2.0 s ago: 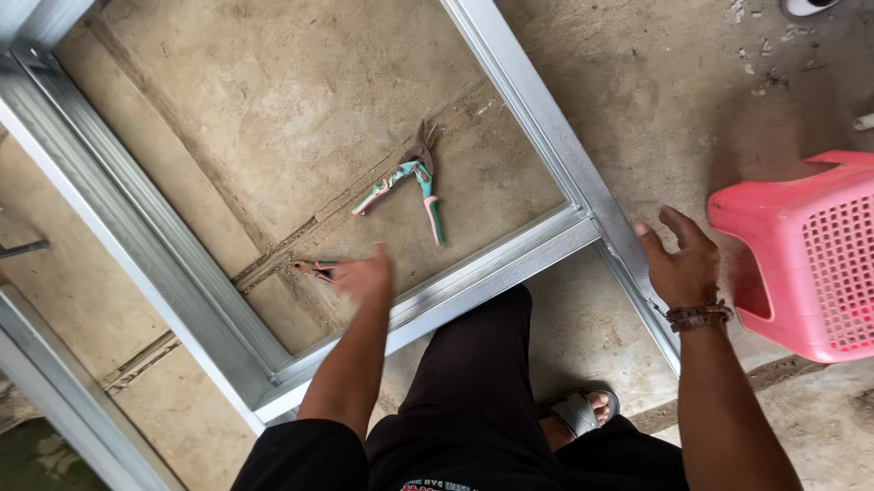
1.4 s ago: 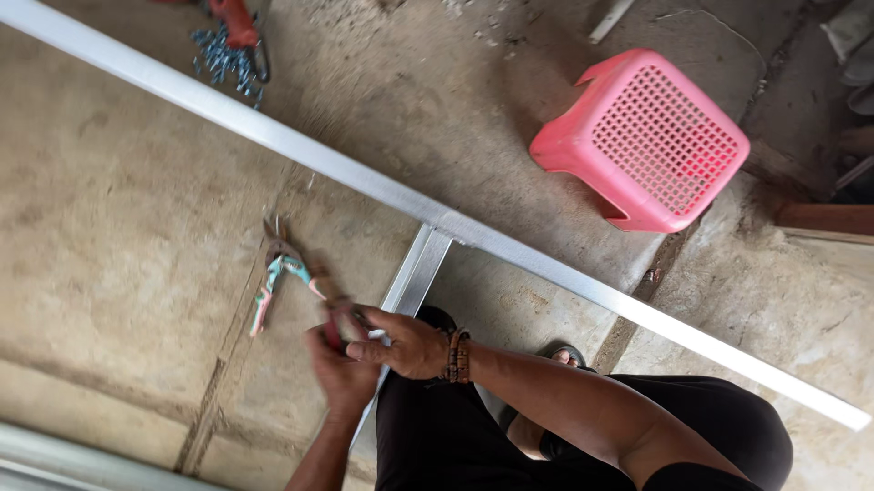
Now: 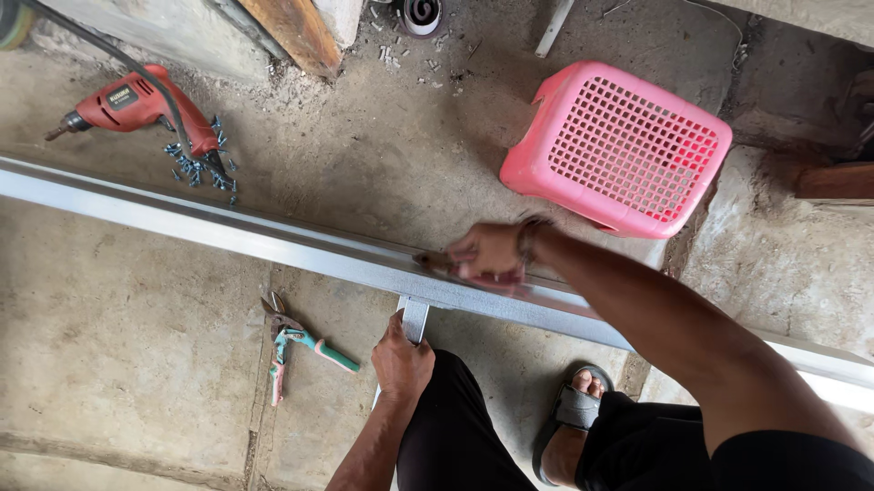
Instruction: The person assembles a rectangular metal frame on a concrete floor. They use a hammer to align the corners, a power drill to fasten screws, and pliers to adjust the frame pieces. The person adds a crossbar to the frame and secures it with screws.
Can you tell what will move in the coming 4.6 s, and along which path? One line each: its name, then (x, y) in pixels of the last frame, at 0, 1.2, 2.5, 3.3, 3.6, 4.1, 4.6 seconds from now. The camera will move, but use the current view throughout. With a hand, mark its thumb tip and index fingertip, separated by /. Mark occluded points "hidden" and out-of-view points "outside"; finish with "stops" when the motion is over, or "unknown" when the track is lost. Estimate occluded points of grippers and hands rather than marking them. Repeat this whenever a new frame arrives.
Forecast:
red and black pliers: (457, 267) (478, 256) hidden (468, 242) (499, 253) (476, 263) (467, 219)
short metal crossbar: (407, 334) (399, 373) (401, 416) (389, 416) (431, 336) stops
left hand: (416, 341)/(404, 313) (444, 321)/(385, 270) (429, 316)/(422, 312) (438, 319)/(394, 292) (439, 309)/(411, 248) (435, 309)/(415, 254) (438, 308)/(398, 246)
right hand: (461, 254)/(449, 238) (491, 294)/(472, 244) (428, 294)/(417, 287) (486, 278)/(468, 229) (521, 285)/(495, 236) (504, 290)/(475, 249) (481, 256)/(471, 209)

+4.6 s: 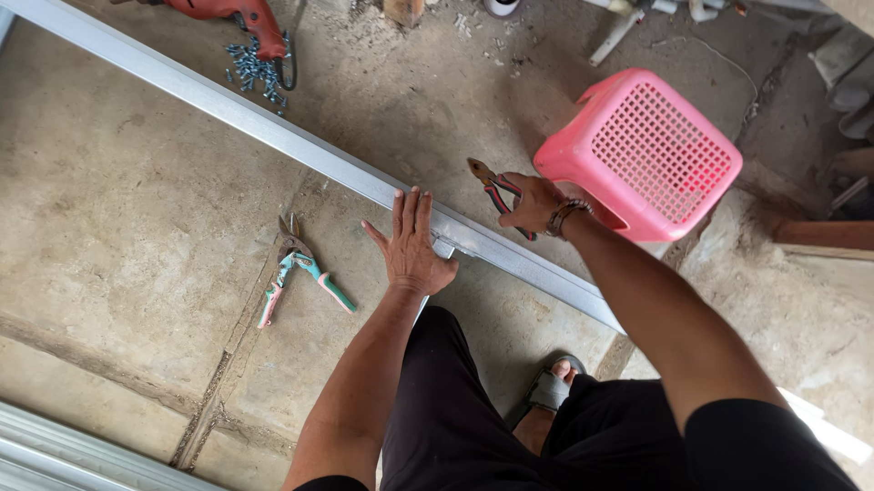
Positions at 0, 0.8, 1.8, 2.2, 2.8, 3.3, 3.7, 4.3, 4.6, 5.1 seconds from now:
red and black pliers: (497, 190) (496, 189) (496, 189) (496, 189) (495, 193) (531, 188) (520, 193) (512, 206) (538, 216) (495, 305)
short metal crossbar: (425, 303) (373, 345) (366, 385) (365, 384) (359, 387) (362, 415) (373, 428) (374, 420) (363, 416) (354, 398)
rectangular metal frame: (307, 150) (324, 165) (317, 157) (319, 159) (313, 161) stops
left hand: (451, 265)/(430, 196) (428, 300)/(417, 261) (441, 279)/(427, 265) (438, 276)/(429, 269) (499, 258)/(424, 250) (514, 246)/(448, 243) (523, 239)/(461, 232) (517, 237)/(459, 227) (510, 241)/(451, 230) (471, 266)/(400, 256)
right hand: (502, 226)/(499, 184) (489, 280)/(462, 227) (478, 255)/(458, 217) (480, 253)/(458, 216) (488, 203)/(502, 180) (534, 217)/(551, 193) (534, 221)/(534, 194) (527, 230)/(531, 203) (541, 245)/(551, 219) (506, 336)/(494, 290)

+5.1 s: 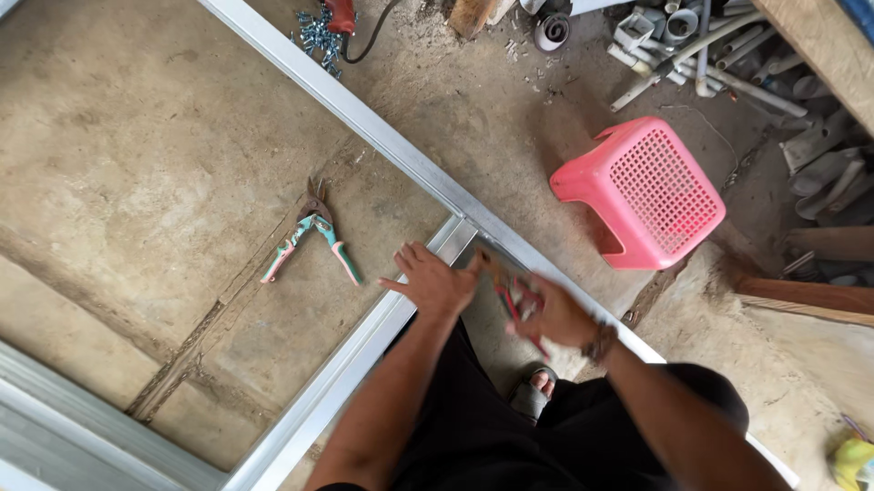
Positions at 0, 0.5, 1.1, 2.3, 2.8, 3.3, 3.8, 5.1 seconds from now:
red and black pliers: (508, 292) (452, 223) (457, 178) (510, 175) stops
short metal crossbar: (348, 366) (342, 378) (347, 365) (348, 368) (362, 354) (349, 355) (365, 334) (360, 338)
rectangular metal frame: (369, 125) (369, 125) (369, 125) (369, 125) (386, 120) (374, 129) (372, 136) (356, 129)
left hand: (484, 259)/(417, 239) (514, 241)/(444, 240) (510, 237)/(444, 242) (504, 238)/(433, 243) (493, 243)/(423, 245) (484, 240)/(411, 229) outside outside
right hand: (509, 326)/(504, 283) (475, 213)/(464, 207) (493, 212)/(471, 180) (502, 199)/(513, 163) (493, 274)/(489, 234) (499, 246)/(507, 222) (514, 235)/(524, 212) (525, 221)/(530, 205)

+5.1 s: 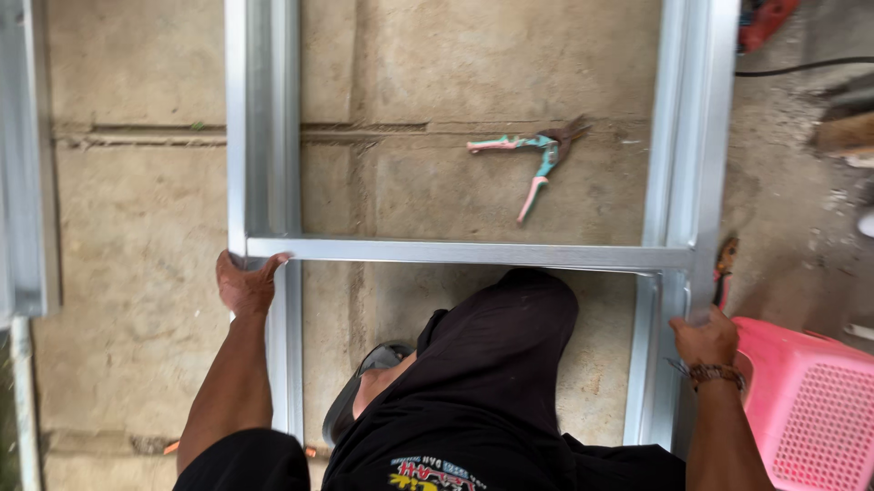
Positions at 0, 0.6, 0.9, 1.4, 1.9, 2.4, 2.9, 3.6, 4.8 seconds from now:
red and black pliers: (722, 273) (722, 273) (722, 273) (722, 273) (722, 273) (710, 273) (723, 268) (705, 196) (694, 179)
short metal crossbar: (471, 254) (435, 216) (428, 214) (431, 212) (469, 216) (450, 216) (441, 222) (433, 229) (428, 230)
rectangular metal frame: (717, 116) (703, 88) (698, 87) (708, 72) (716, 69) stops
left hand: (290, 255)/(227, 254) (286, 214)/(218, 215) (280, 209)/(221, 203) (577, 245)/(561, 175) (655, 256)/(608, 213) (676, 269)/(615, 209) (688, 274)/(620, 231) (694, 271)/(622, 221) (696, 268)/(623, 225)
right hand: (671, 319)/(687, 315) (649, 278)/(670, 268) (642, 275)/(659, 265) (624, 276)/(651, 260) (624, 277)/(647, 267) (667, 270)/(672, 269) (692, 291)/(732, 280) (732, 225)/(715, 190) (716, 205)/(705, 180)

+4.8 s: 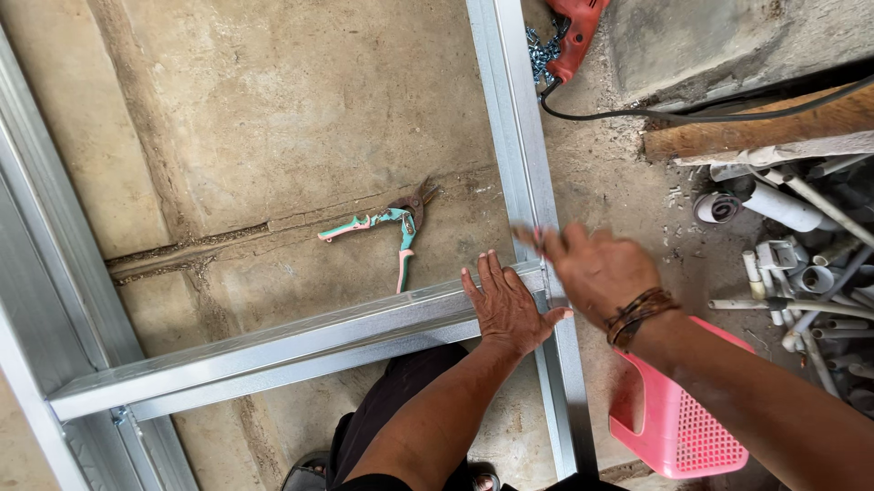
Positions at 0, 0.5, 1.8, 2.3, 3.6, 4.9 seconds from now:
red and black pliers: (542, 243) (547, 256) (571, 242) (571, 242) (582, 283) (582, 278)
short metal crossbar: (300, 341) (302, 341) (328, 338) (343, 331) (309, 346) (305, 343)
rectangular metal frame: (530, 136) (530, 136) (517, 131) stops
left hand: (571, 308)/(501, 272) (571, 308)/(502, 272) (549, 302)/(490, 268) stops
right hand: (568, 262)/(554, 235) (573, 282)/(562, 238) (522, 325)/(545, 308) (521, 325)/(536, 300) (580, 320)/(590, 277) (573, 312)/(581, 269)

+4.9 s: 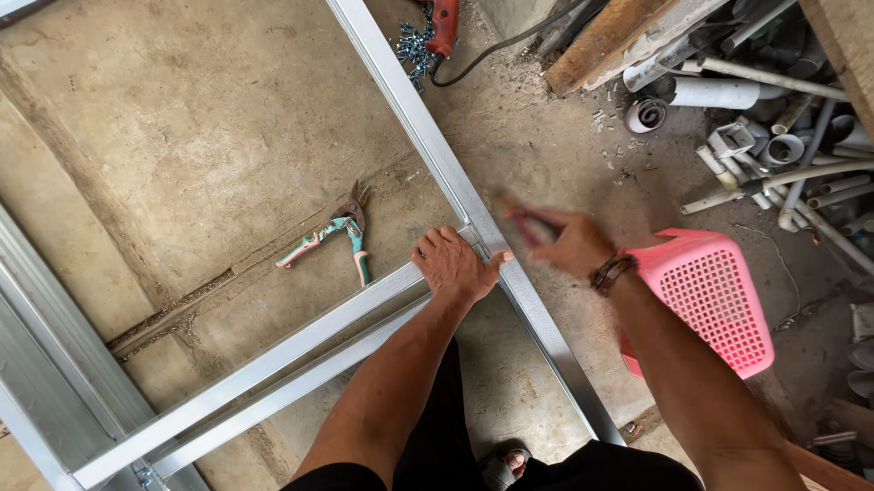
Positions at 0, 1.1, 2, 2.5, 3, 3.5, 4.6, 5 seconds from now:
red power drill: (444, 19) (444, 19) outside outside (669, 227) (663, 373) (599, 379) (594, 397)
short metal crossbar: (276, 357) (308, 354) (367, 342) (329, 348) (285, 350) stops
left hand: (512, 255)/(450, 243) (516, 265)/(456, 258) (527, 282)/(471, 271) (514, 274)/(454, 265) (469, 221)/(429, 195) (434, 74)/(429, 70) (463, 228)/(470, 237) (460, 240)/(466, 253)
right hand: (528, 257)/(525, 215) (474, 154)/(475, 151) (439, 29)/(448, 31) (518, 58)/(526, 40) (685, 334)/(639, 296) (685, 435)/(663, 396) (605, 461)/(601, 414) (603, 479)/(602, 428)

